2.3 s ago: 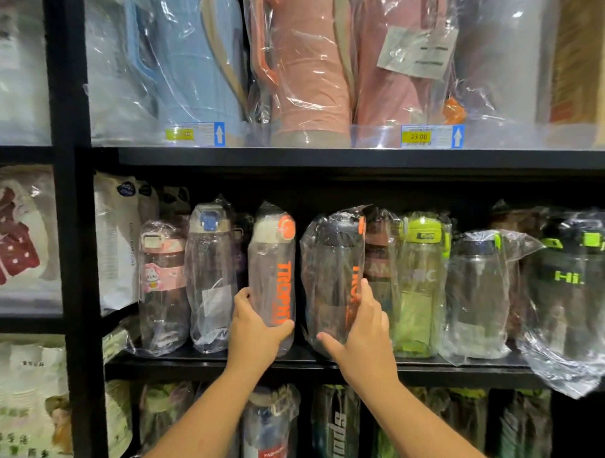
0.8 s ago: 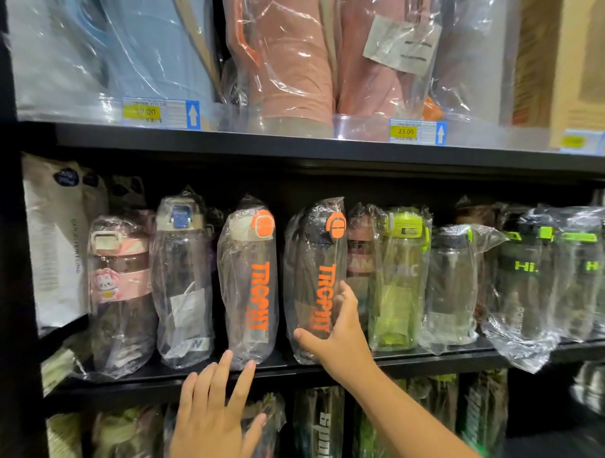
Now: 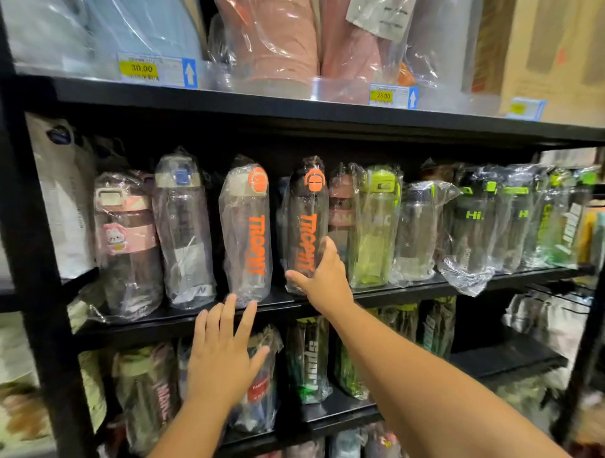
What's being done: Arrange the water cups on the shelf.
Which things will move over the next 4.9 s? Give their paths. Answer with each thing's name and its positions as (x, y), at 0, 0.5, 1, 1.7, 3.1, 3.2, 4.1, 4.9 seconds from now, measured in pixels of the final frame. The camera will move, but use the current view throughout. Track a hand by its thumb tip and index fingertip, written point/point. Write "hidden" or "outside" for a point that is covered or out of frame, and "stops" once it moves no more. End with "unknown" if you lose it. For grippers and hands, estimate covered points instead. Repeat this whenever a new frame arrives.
green CHIC bottle: (375, 227) (375, 227) (384, 223) (370, 228) (357, 227) stops
clear bottle with green MAKE IT print: (418, 232) (418, 232) (418, 232) (418, 232) (415, 231) (417, 231) (408, 231) (403, 231)
left hand: (263, 349)/(244, 309) (279, 330)/(250, 299) (369, 334)/(347, 299) (373, 331)/(347, 303) (418, 313)/(391, 291) stops
right hand: (285, 269)/(328, 237) (343, 272)/(361, 253) (345, 267)/(388, 231) (351, 264)/(391, 221) (408, 259)/(437, 229) (404, 259)/(432, 228) (401, 265)/(404, 253) (406, 271)/(411, 251)

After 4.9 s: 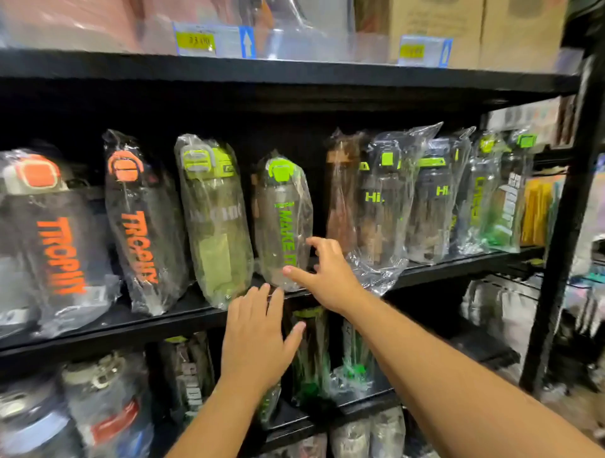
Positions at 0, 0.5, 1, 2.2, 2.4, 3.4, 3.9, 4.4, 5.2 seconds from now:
large grey Hi bottle: (383, 208) (380, 209) (369, 213) (363, 208) stops
slim grey Hi bottle: (433, 200) (433, 200) (433, 200) (433, 200) (433, 199) (421, 198) stops
left hand: (298, 325)/(272, 300) (368, 299)/(342, 277) (372, 298)/(340, 281) (373, 305)/(340, 278) (402, 301)/(378, 272) (428, 288)/(404, 268) (427, 288)/(400, 267) (429, 294)/(401, 272) (437, 294)/(404, 268)
right hand: (282, 272)/(302, 244) (385, 231)/(412, 199) (362, 249)/(392, 214) (439, 239)/(450, 227) (431, 231)/(454, 208) (420, 237)/(421, 217) (413, 242)/(420, 227) (410, 242)/(420, 223) (482, 224)/(493, 207)

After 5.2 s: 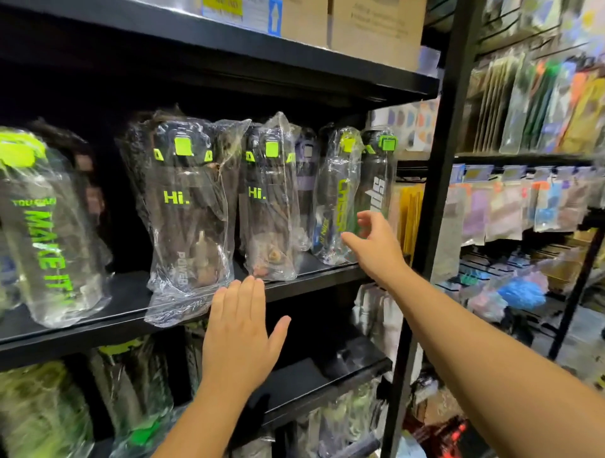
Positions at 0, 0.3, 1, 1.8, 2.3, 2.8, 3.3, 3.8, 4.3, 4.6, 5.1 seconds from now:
clear CHEER bottle: (338, 195) (338, 195) (320, 196) (320, 202) stops
dark green sport bottle: (378, 184) (378, 184) (378, 184) (377, 191) (365, 199) (365, 191) (368, 188) (366, 205) (366, 205) (366, 205) hidden
left hand: (280, 317)/(250, 285) (302, 312)/(280, 283) (344, 298)/(324, 276) (348, 293)/(328, 268) (373, 296)/(353, 267) (375, 290)/(354, 264) (375, 292)/(356, 262) (365, 359)/(352, 332) outside/(235, 445) outside outside
right hand: (340, 233)/(355, 215) (325, 229)/(352, 197) (319, 235)/(340, 196) (368, 216)/(379, 199) (356, 231)/(377, 210) (361, 236)/(374, 213) (365, 240)/(386, 209) (396, 305)/(393, 277) (336, 394)/(341, 366) (302, 396)/(315, 365) (196, 411)/(238, 363)

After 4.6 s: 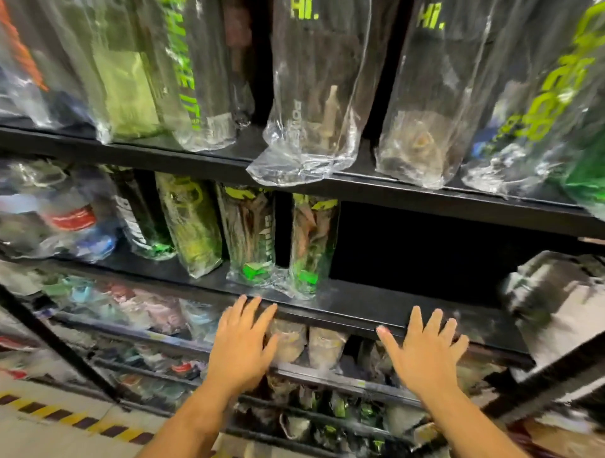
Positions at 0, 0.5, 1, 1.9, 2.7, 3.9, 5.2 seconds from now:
yellow-green bottle: (191, 224) (191, 224) (191, 224) (191, 224) (191, 224) (191, 224) (178, 226)
left hand: (276, 334)/(269, 317) (202, 321)/(212, 294) (205, 327)/(215, 296) (225, 324)/(218, 295) (148, 316)/(167, 290) (138, 310)/(159, 286) (117, 295)/(135, 280)
right hand: (387, 326)/(420, 306) (286, 278)/(338, 260) (284, 271)/(313, 274) (289, 276)/(322, 278) (235, 262)/(285, 248) (226, 271)/(267, 259) (160, 257)/(201, 237)

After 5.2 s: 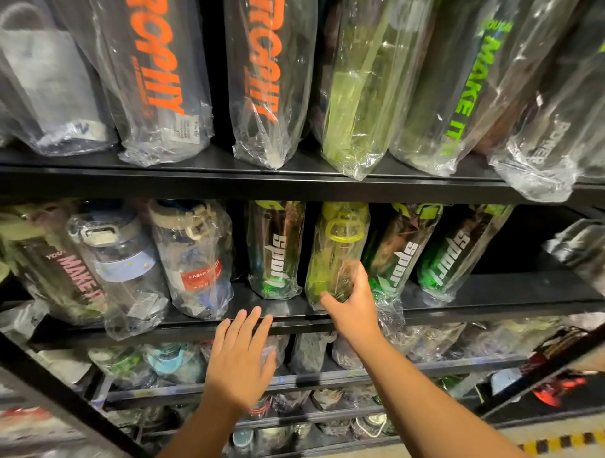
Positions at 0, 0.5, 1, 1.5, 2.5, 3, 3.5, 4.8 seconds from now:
left hand: (271, 348)/(263, 326) (272, 351)/(265, 319) (271, 351)/(264, 320) (272, 351)/(264, 319) (272, 349)/(264, 320) (270, 350)/(264, 318) (269, 360)/(262, 326) (267, 362)/(260, 327)
right hand: (320, 293)/(346, 262) (314, 293)/(348, 259) (314, 288)/(352, 260) (318, 288)/(360, 255) (318, 273)/(358, 256) (319, 298)/(360, 274) (265, 277)/(292, 264) (252, 275)/(285, 262)

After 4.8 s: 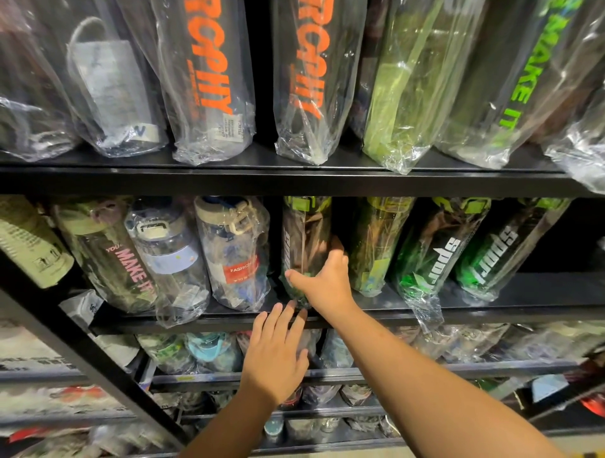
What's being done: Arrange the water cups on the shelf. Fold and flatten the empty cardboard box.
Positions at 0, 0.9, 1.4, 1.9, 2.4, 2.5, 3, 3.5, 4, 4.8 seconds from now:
left hand: (302, 355)/(295, 320) (300, 352)/(295, 317) (301, 352)/(296, 317) (303, 350)/(296, 313) (309, 352)/(299, 309) (309, 352)/(298, 310) (317, 353)/(298, 313) (355, 393)/(319, 348) (378, 456)/(315, 378) outside
right hand: (288, 270)/(320, 257) (298, 271)/(328, 259) (298, 276)/(330, 267) (300, 278)/(326, 273) (321, 319)/(332, 288) (323, 332)/(332, 297) (336, 345)/(340, 305) (408, 376)/(413, 322) (508, 425)/(504, 353) outside

